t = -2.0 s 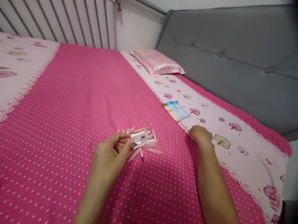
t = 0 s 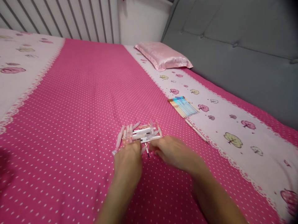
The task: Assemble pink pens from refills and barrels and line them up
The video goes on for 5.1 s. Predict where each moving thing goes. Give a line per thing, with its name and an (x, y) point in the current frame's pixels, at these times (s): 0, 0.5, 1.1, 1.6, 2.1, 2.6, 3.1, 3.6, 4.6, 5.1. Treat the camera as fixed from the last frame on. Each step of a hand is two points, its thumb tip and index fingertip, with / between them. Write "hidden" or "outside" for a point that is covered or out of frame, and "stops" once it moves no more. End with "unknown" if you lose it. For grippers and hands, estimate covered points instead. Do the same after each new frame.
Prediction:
white pen refill: (148, 151) (147, 149) (146, 149) (149, 152) (151, 166) (163, 157) (167, 128) (173, 119) (165, 123) (161, 126)
translucent pink lower pen barrel: (143, 150) (136, 141) (137, 138) (139, 141) (139, 146) (133, 137) (149, 145) (153, 145) (152, 148) (151, 148)
left hand: (140, 148)/(140, 154) (131, 144)/(133, 145) (132, 138)/(138, 134) (140, 133)/(139, 135) (142, 135)/(137, 140) (139, 138)/(134, 121) (154, 147)/(153, 135) (157, 150)/(156, 138) (157, 152)/(160, 146) (157, 150)/(161, 142)
right hand: (160, 149)/(156, 155) (153, 152)/(152, 158) (148, 149)/(144, 147) (158, 160)/(154, 162) (150, 156)/(144, 154) (162, 155)/(150, 137) (165, 125)/(166, 104) (174, 116)/(180, 95) (164, 124)/(169, 101) (160, 128)/(164, 103)

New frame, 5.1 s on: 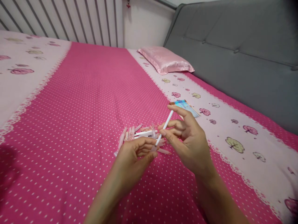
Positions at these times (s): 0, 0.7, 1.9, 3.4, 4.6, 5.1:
white pen refill: (164, 128) (153, 135) (110, 118) (127, 122) (144, 127) (154, 133)
patterned pink upper pen barrel: hidden hidden (154, 133) (147, 131) (162, 125) (178, 115)
left hand: (159, 151)/(164, 144) (157, 145)/(160, 136) (118, 126)/(114, 119) (133, 129)/(131, 124) (147, 135)/(148, 129) (154, 142)/(158, 137)
right hand: (163, 130)/(167, 106) (158, 133)/(150, 120) (159, 137)/(155, 140) (154, 135)/(156, 131) (158, 130)/(157, 130) (174, 114)/(174, 111)

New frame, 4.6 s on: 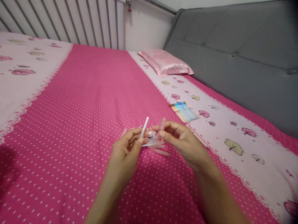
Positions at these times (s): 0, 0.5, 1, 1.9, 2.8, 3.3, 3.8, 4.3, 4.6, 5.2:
white pen refill: (144, 129) (154, 135) (156, 136) (154, 140) (154, 140) hidden hidden hidden hidden hidden
translucent pink lower pen barrel: hidden hidden hidden hidden hidden (152, 149) (153, 152) (154, 163) (154, 161) (156, 150)
patterned pink upper pen barrel: (162, 126) (178, 117) (176, 119) (168, 122) stops
left hand: (147, 137)/(148, 130) (154, 143)/(158, 138) (155, 144)/(160, 139) (155, 145)/(159, 139) (156, 145)/(159, 139) (157, 146)/(162, 152) (157, 148)/(159, 166) (159, 149)/(166, 167) (161, 149)/(164, 169) (163, 151)/(163, 159)
right hand: (158, 132)/(157, 131) (174, 116)/(173, 113) (171, 118)/(169, 116) (164, 125)/(161, 121) (160, 128)/(158, 123) (158, 133)/(155, 127) (160, 134)/(155, 127) (163, 136)/(157, 128) (161, 136)/(157, 130) (158, 138)/(160, 136)

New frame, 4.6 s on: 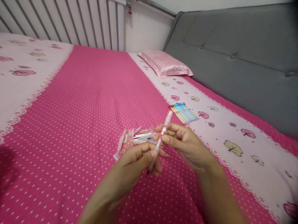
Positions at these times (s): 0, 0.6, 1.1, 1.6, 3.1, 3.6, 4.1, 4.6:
translucent pink lower pen barrel: (153, 162) (155, 151) (152, 160) (154, 159) stops
left hand: (160, 150)/(163, 169) (162, 151)/(162, 160) (158, 149)/(163, 167) stops
right hand: (160, 137)/(156, 130) (157, 139)/(160, 137) (160, 136)/(154, 123) (156, 139)/(154, 127) (160, 136)/(154, 122) stops

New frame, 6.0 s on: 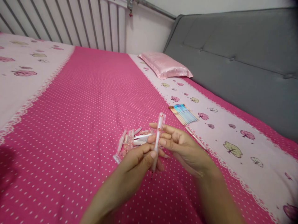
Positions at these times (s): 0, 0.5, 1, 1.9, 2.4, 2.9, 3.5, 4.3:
translucent pink lower pen barrel: (155, 162) (153, 155) (154, 155) (153, 153) (150, 147) (155, 151) (153, 148) hidden
patterned pink upper pen barrel: (160, 125) (160, 125) (158, 126) (156, 127) (154, 121) (154, 120) (152, 121) hidden
left hand: (157, 150)/(162, 168) (158, 149)/(160, 162) (161, 153)/(160, 161) (160, 152)/(157, 160) (156, 147)/(156, 148) (157, 148)/(158, 145) (155, 146)/(153, 147) (151, 146)/(149, 142)
right hand: (158, 140)/(151, 125) (156, 139)/(153, 129) (155, 144)/(152, 133) (153, 144)/(152, 132) (151, 144)/(150, 139) (153, 139)/(151, 138) (149, 143)/(153, 138) unknown

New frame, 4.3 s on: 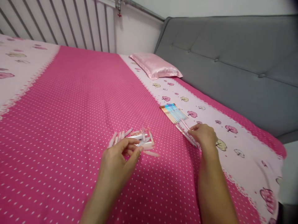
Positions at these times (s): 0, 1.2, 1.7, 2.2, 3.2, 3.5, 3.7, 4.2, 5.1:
left hand: (140, 147)/(138, 144) (140, 147)/(138, 144) (140, 146)/(138, 143) (139, 145)/(137, 142) (193, 199)/(187, 179) outside/(178, 223) outside unknown

